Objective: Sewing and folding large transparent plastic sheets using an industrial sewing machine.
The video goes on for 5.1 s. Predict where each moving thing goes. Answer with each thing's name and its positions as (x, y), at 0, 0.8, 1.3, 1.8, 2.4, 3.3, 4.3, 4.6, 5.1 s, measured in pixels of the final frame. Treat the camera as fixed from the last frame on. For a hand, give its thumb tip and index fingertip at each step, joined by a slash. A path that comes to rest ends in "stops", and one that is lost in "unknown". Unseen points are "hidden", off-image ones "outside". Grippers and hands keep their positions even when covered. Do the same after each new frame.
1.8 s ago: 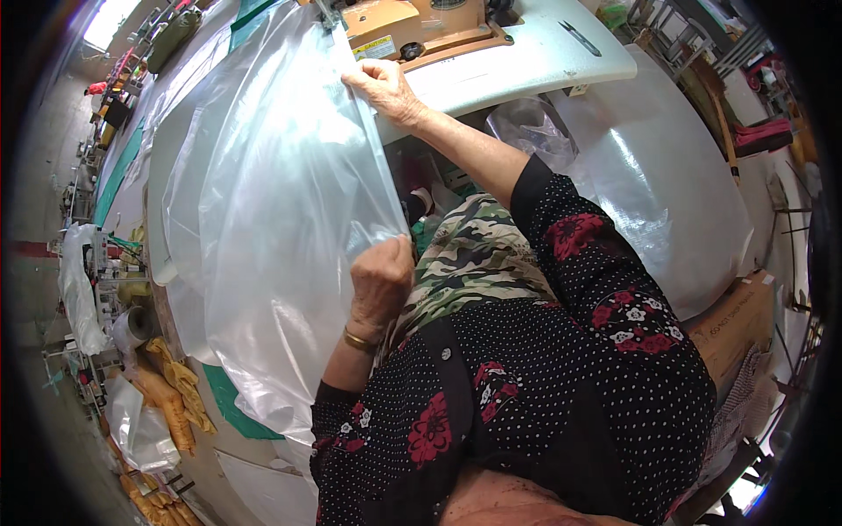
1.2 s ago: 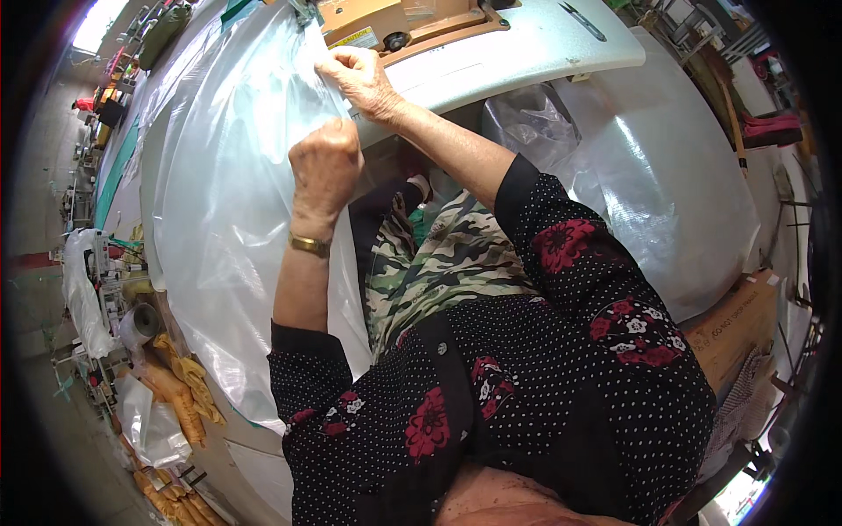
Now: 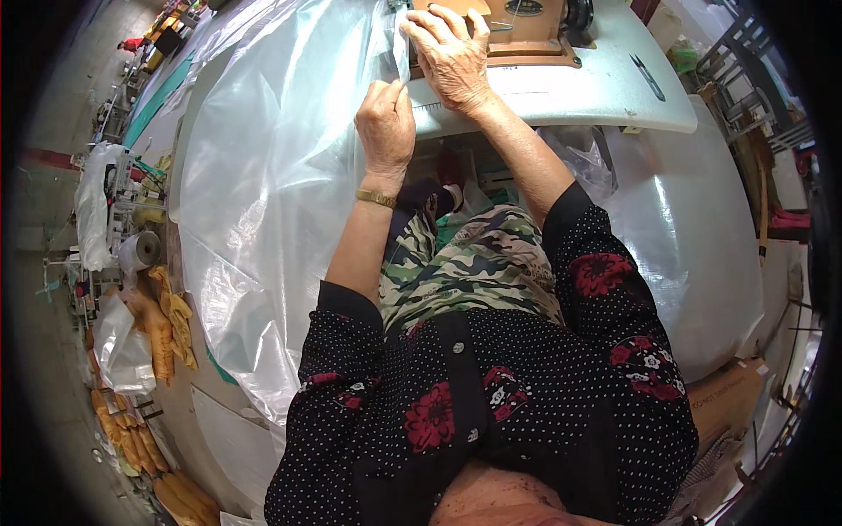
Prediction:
large transparent plastic sheet: (279, 178) (276, 175) (272, 173) (267, 179) (265, 186) (277, 146) (271, 141) (307, 139) (328, 119)
left hand: (403, 92)/(404, 87) (413, 79)/(413, 70) (401, 69)/(401, 70) (397, 62)/(396, 62) (395, 61)/(396, 62) (397, 66)/(394, 64) (388, 61)/(381, 64) (227, 20)/(226, 22) (291, 72)/(292, 70)
right hand: (423, 42)/(407, 18) (417, 44)/(394, 21) (409, 42)/(397, 24) (410, 39)/(397, 18) (409, 43)/(397, 19) (408, 46)/(398, 27) (400, 44)/(391, 26) (408, 46)/(395, 25) (421, 37)/(403, 20)

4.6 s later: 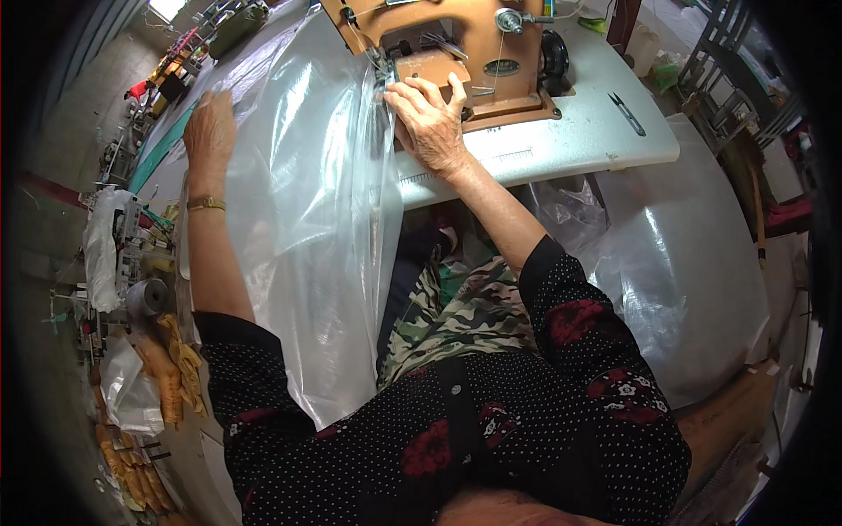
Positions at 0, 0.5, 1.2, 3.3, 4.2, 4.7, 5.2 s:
large transparent plastic sheet: (313, 210) (331, 187) (341, 203) (146, 273) (165, 238) (262, 270) (298, 264)
left hand: (230, 91)/(229, 91) (293, 137)/(294, 135) (298, 139)/(299, 138) unknown
right hand: (400, 116)/(387, 97) (412, 109)/(394, 93) outside (261, 299)/(237, 270) (309, 292)/(312, 287) (366, 201)/(357, 181) (402, 80)/(406, 75)

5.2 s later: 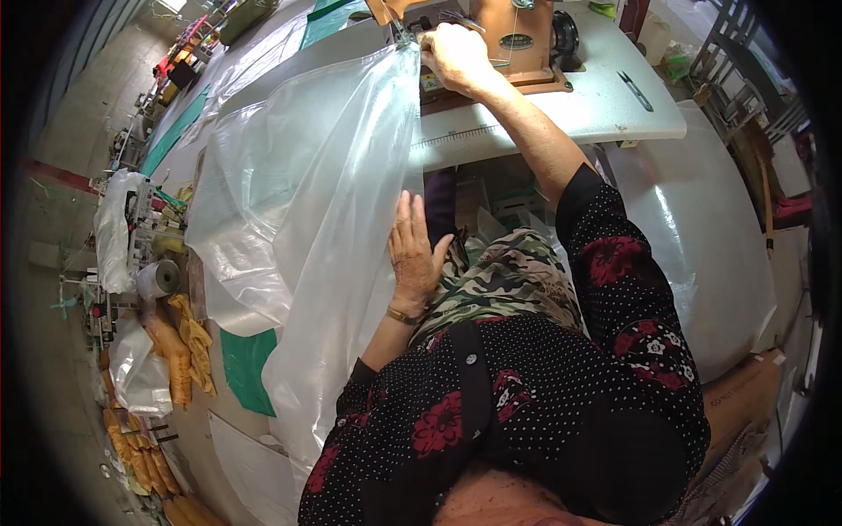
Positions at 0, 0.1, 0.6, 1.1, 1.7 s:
large transparent plastic sheet: (322, 224) (324, 220) (298, 268) (330, 307) (345, 314)
left hand: (448, 236)/(419, 197) (441, 224)/(413, 190) (427, 233)/(422, 213) unknown
right hand: (427, 53)/(430, 50) (424, 50)/(430, 47) (439, 47)/(442, 37) (455, 23)/(453, 14) (471, 13)/(469, 5)

